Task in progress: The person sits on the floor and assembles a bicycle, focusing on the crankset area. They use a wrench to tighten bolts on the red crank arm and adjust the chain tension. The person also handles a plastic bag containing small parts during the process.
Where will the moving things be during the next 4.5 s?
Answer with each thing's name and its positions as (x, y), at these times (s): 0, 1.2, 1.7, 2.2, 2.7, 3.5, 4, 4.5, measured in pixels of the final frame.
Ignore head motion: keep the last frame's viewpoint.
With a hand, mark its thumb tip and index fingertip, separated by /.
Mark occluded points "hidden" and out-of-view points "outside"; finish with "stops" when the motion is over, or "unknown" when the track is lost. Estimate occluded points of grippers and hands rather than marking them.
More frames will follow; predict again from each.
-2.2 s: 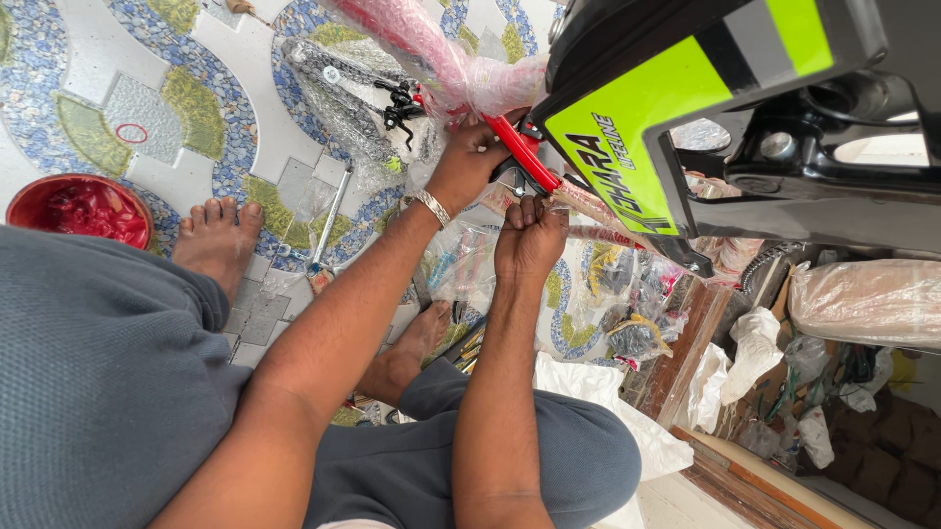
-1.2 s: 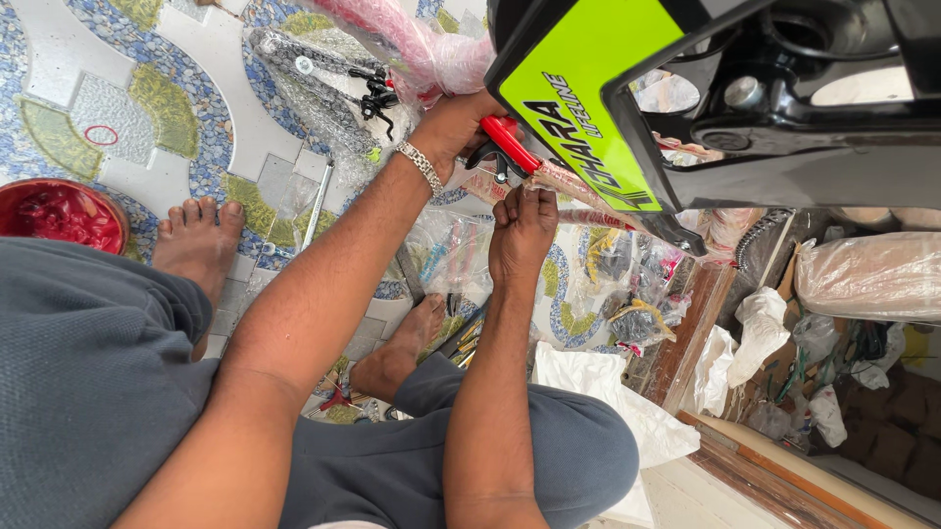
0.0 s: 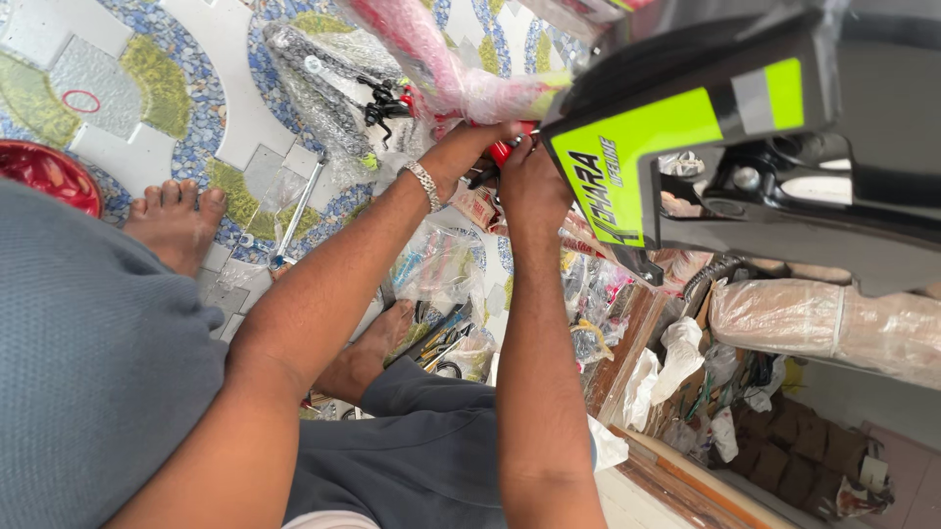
black bicycle brake caliper: (484, 170) (483, 185) (488, 181) (483, 179) (479, 177) (476, 172) (487, 188) (481, 210)
left hand: (511, 132)/(519, 143) (488, 130)/(498, 138) (492, 131)/(498, 140) (490, 132)/(499, 135) (489, 128)/(500, 134) (490, 132)/(497, 145) (487, 128)/(489, 139) (472, 146)/(477, 141)
right hand: (524, 138)/(539, 144) (532, 140)/(535, 138) (534, 136)/(532, 143) (529, 134)/(533, 132) (524, 132)/(527, 133) (508, 131)/(512, 126) (479, 247)/(473, 249) (501, 203)/(490, 205)

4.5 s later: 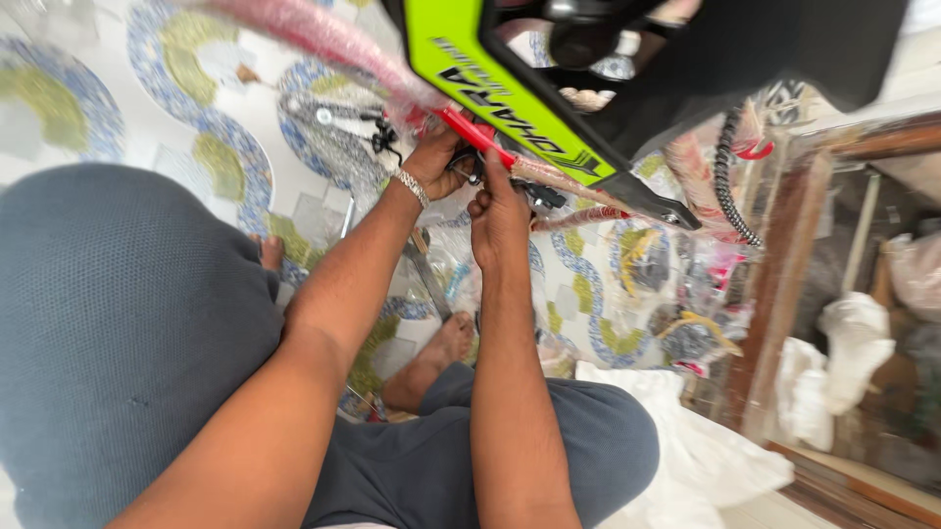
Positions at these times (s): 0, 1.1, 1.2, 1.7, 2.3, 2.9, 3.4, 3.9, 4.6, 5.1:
black bicycle brake caliper: (493, 176) (663, 226) (661, 226) (676, 232) (652, 225) (676, 242) (684, 253) (696, 257) (855, 472) (661, 383)
left hand: (469, 122)/(477, 118) (426, 121)/(438, 123) (430, 118)/(441, 121) (452, 123)/(459, 122) (446, 126)/(448, 106) (508, 158)/(497, 144) (477, 125)/(472, 114) (475, 117)/(471, 109) (466, 118)/(459, 111) (460, 131)/(450, 129)
right hand: (497, 159)/(493, 167) (459, 158)/(465, 147) (457, 159)/(464, 146) (466, 160)/(470, 151) (481, 163)/(482, 156) (479, 162)/(484, 148) (488, 164)/(492, 153) (492, 163)/(497, 155) (451, 313)/(450, 280) (406, 320)/(406, 295)

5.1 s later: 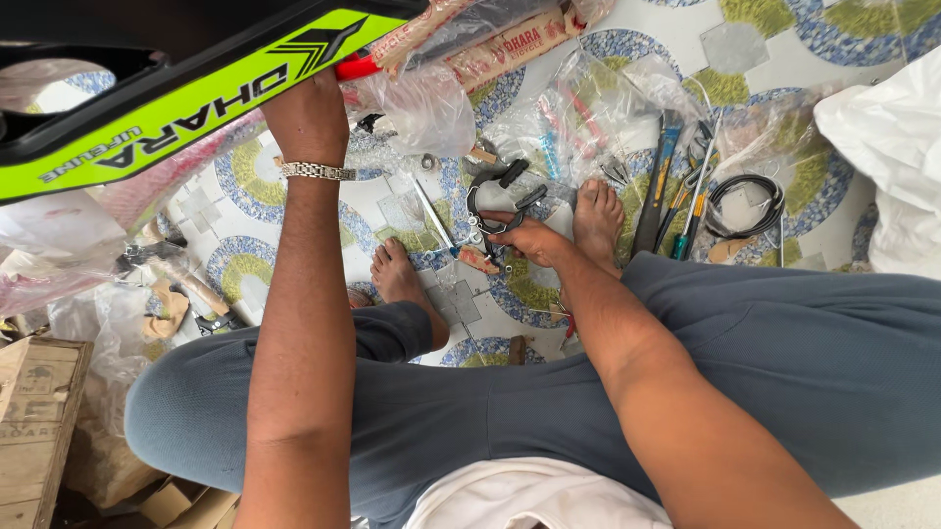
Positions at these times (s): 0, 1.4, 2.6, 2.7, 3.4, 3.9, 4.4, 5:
black bicycle brake caliper: (498, 203) (463, 212) stops
black mudguard in clear plastic bag: hidden hidden (438, 42) (440, 52) (421, 102) (453, 99) (399, 147) (398, 360)
right hand: (489, 240)/(481, 216) (567, 196)/(560, 191) (425, 139)/(372, 112) (424, 156)/(369, 124) (404, 165)/(410, 121) (316, 199)/(341, 195) (302, 155)/(335, 177) (289, 486)/(268, 429)

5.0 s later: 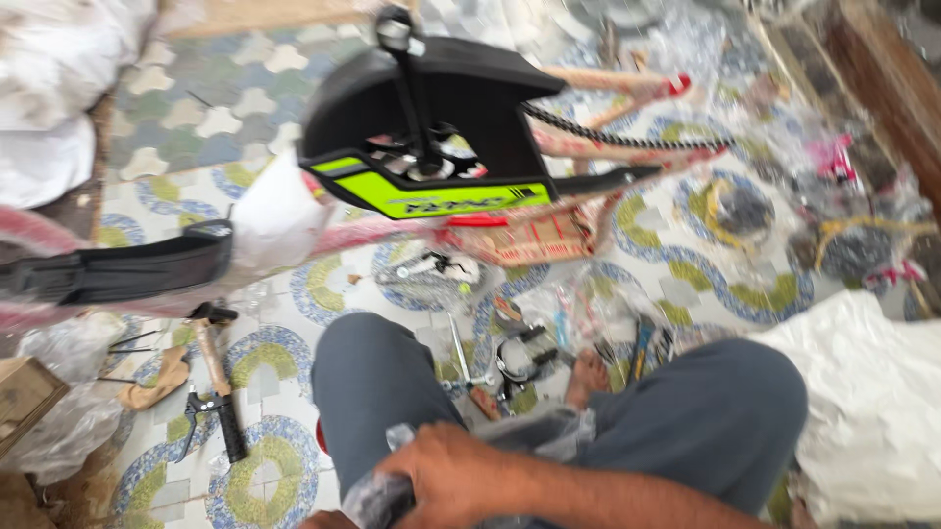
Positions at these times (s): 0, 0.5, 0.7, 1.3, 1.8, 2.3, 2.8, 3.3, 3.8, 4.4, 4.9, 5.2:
black mudguard in clear plastic bag: (493, 444) (483, 465) (468, 467) (445, 468) (440, 482) (493, 460) (493, 458) (412, 425) (460, 319) (513, 249) (535, 239) (530, 246)
left hand: (349, 466)/(371, 475) outside outside outside outside/(375, 516) (369, 506)/(361, 503) (356, 494)/(355, 507) (294, 480)/(293, 429) (351, 338)/(356, 340) (427, 297)/(434, 277) (463, 250)/(467, 252) (465, 245)/(471, 245)
right hand: outside/(387, 475) outside/(383, 496) outside/(395, 481) outside/(404, 482) (395, 489)/(391, 449) (394, 503)/(413, 441) (392, 511)/(414, 447) (434, 435)/(433, 367) (582, 296)/(575, 294) (515, 260)/(542, 259) (531, 240)/(547, 230) (538, 240)/(551, 227)

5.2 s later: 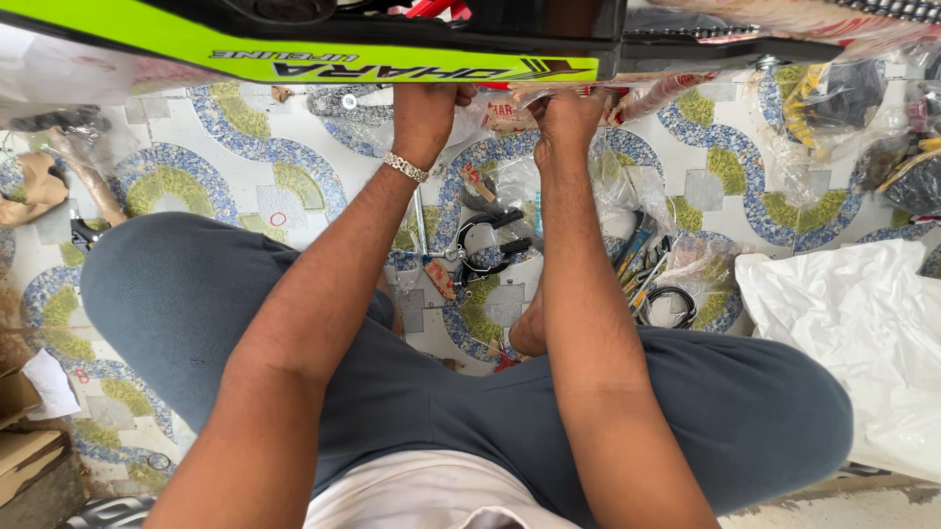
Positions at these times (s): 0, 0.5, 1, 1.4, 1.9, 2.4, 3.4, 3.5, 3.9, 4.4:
black bicycle brake caliper: (485, 244) (485, 244) (485, 244) (505, 240) (518, 200) (546, 92) (479, 77) (472, 78) (449, 81) (398, 80)
black mudguard in clear plastic bag: (544, 91) (554, 80) (558, 81) (560, 82) (564, 83) hidden hidden hidden hidden hidden
left hand: (454, 66)/(463, 68) (476, 73)/(482, 66) (483, 79)/(483, 81) (474, 77)/(482, 91) (460, 65)/(461, 59) (440, 51)/(456, 46) (473, 37)/(481, 39) (472, 41)/(478, 37) (470, 33)/(477, 30) (470, 21)/(481, 26)
right hand: (557, 84)/(581, 67) (573, 73)/(570, 71) (563, 226)/(566, 240) (516, 252)/(523, 256) (530, 217)/(529, 226) (569, 76)/(564, 102) (551, 62)/(547, 59) (550, 60)/(545, 58) (550, 52)/(547, 48) (549, 49)/(546, 50)

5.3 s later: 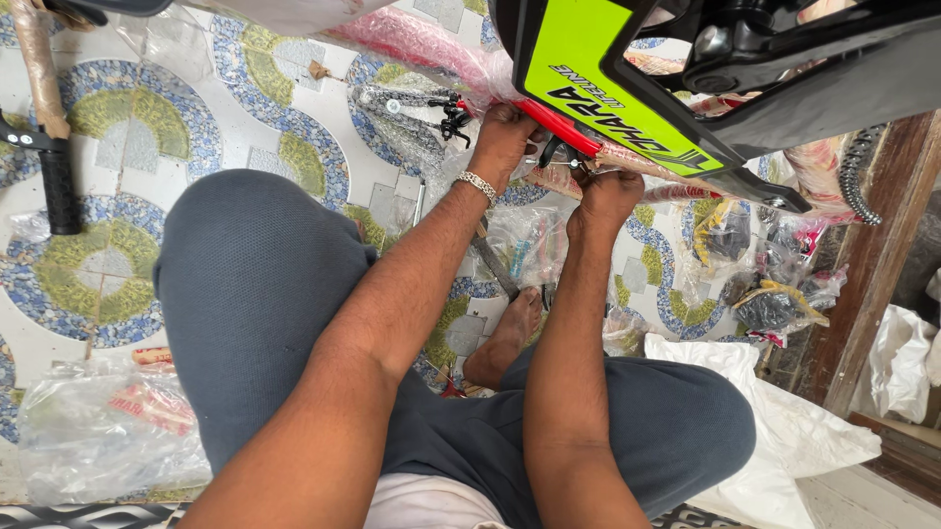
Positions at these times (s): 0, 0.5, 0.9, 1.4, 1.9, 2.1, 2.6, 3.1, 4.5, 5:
black bicycle brake caliper: (566, 157) (564, 154) (561, 153) (561, 155) (561, 152) (560, 149) (560, 148) (552, 147) (559, 133) (562, 133)
left hand: (543, 114)/(543, 121) (542, 112)/(543, 118) (543, 110)/(543, 115) (541, 115)/(538, 114) (535, 114)/(542, 103) (539, 94)/(547, 97) (548, 84)/(551, 90) (550, 94)/(560, 89) (550, 99)/(554, 105) (550, 102)/(555, 108)
right hand: (607, 148)/(606, 145) (609, 147)/(604, 146) (603, 147)/(600, 144) (603, 147)/(601, 141) (608, 149)/(604, 142) (606, 148)/(605, 137) (589, 151)/(596, 137) (566, 119)/(590, 117) (495, 311)/(495, 305) (492, 311)/(492, 306)

